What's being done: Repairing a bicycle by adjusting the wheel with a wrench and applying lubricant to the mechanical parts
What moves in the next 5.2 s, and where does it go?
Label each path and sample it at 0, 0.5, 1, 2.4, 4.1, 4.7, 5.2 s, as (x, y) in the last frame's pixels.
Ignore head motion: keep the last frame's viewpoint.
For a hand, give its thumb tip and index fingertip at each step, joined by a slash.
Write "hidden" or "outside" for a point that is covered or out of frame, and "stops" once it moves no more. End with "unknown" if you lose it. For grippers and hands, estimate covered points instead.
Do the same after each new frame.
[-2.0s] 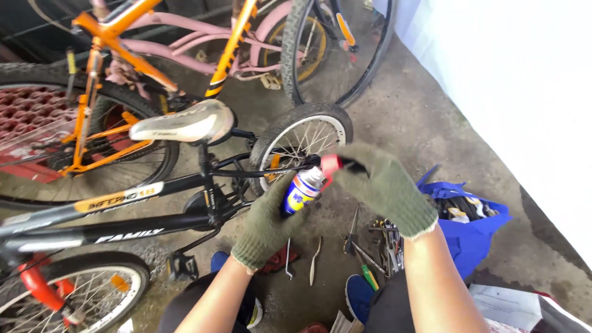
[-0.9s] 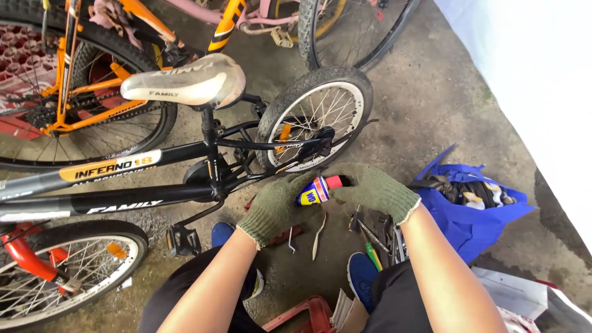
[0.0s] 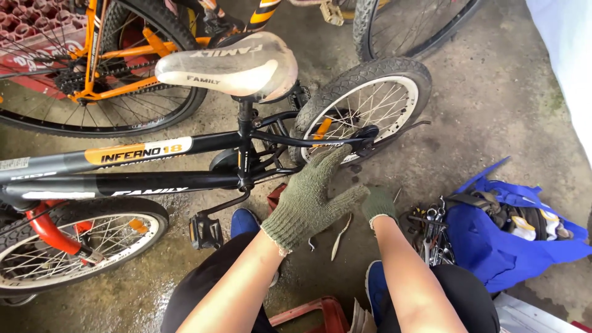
green knit work glove: (308, 199) (312, 211) (317, 242) (335, 259) (329, 224) (368, 224) (381, 188)
green knit work glove: (378, 203) (395, 207) (407, 276) (447, 254) (419, 266) (470, 224) (484, 221)
left hand: (362, 195)/(350, 144) (352, 182)/(357, 161) (318, 221)/(351, 188) (326, 267)/(401, 222) (354, 233)/(377, 200) (359, 263)/(373, 262) (339, 202)/(335, 213)
right hand: (346, 195)/(345, 192) (362, 195)/(359, 174) (375, 231)/(365, 219) (425, 190)/(414, 193) (425, 195)/(396, 189) (487, 168)/(471, 170) (461, 168)/(466, 161)

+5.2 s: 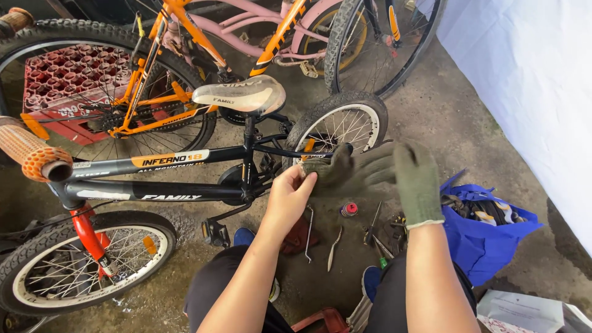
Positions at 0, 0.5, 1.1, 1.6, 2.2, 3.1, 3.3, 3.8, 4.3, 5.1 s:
green knit work glove: (347, 173) (322, 182) (270, 40) (235, 100) stops
green knit work glove: (418, 183) (357, 202) (304, 81) (275, 127) (343, 156) (350, 187) (343, 194) (337, 196) (342, 213) (334, 216)
left hand: (315, 177)/(313, 186) (311, 193)/(314, 188) (317, 196)/(316, 182) (312, 198)/(311, 186) (304, 155)/(306, 147) (309, 151)/(309, 148) (303, 146)/(304, 144) (309, 149)/(308, 147) (323, 154)/(322, 153) (327, 166)/(328, 166)
right hand: (394, 148)/(398, 144) (324, 186)/(327, 165) (271, 57)/(272, 36) (238, 122)/(234, 103) (312, 127)/(332, 99) (324, 163)/(338, 137) (326, 180)/(338, 153) (308, 192)/(310, 158) (310, 198)/(309, 161) (331, 205)/(332, 183)

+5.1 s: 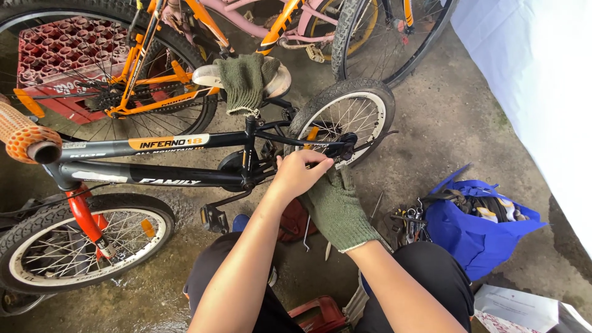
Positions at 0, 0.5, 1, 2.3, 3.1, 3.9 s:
green knit work glove: (337, 209) (331, 212) (323, 216) (329, 187) (362, 92) (246, 79)
left hand: (332, 159)/(333, 158) (318, 149)/(317, 147) (316, 151)/(317, 152) (302, 140)/(302, 142) (324, 157)/(315, 140) (323, 180)/(324, 179)
right hand: (333, 197)/(336, 175) (343, 200)/(346, 182) (317, 177)/(320, 155) (324, 218)/(324, 218) (368, 87)/(374, 86) (239, 120)/(233, 102)

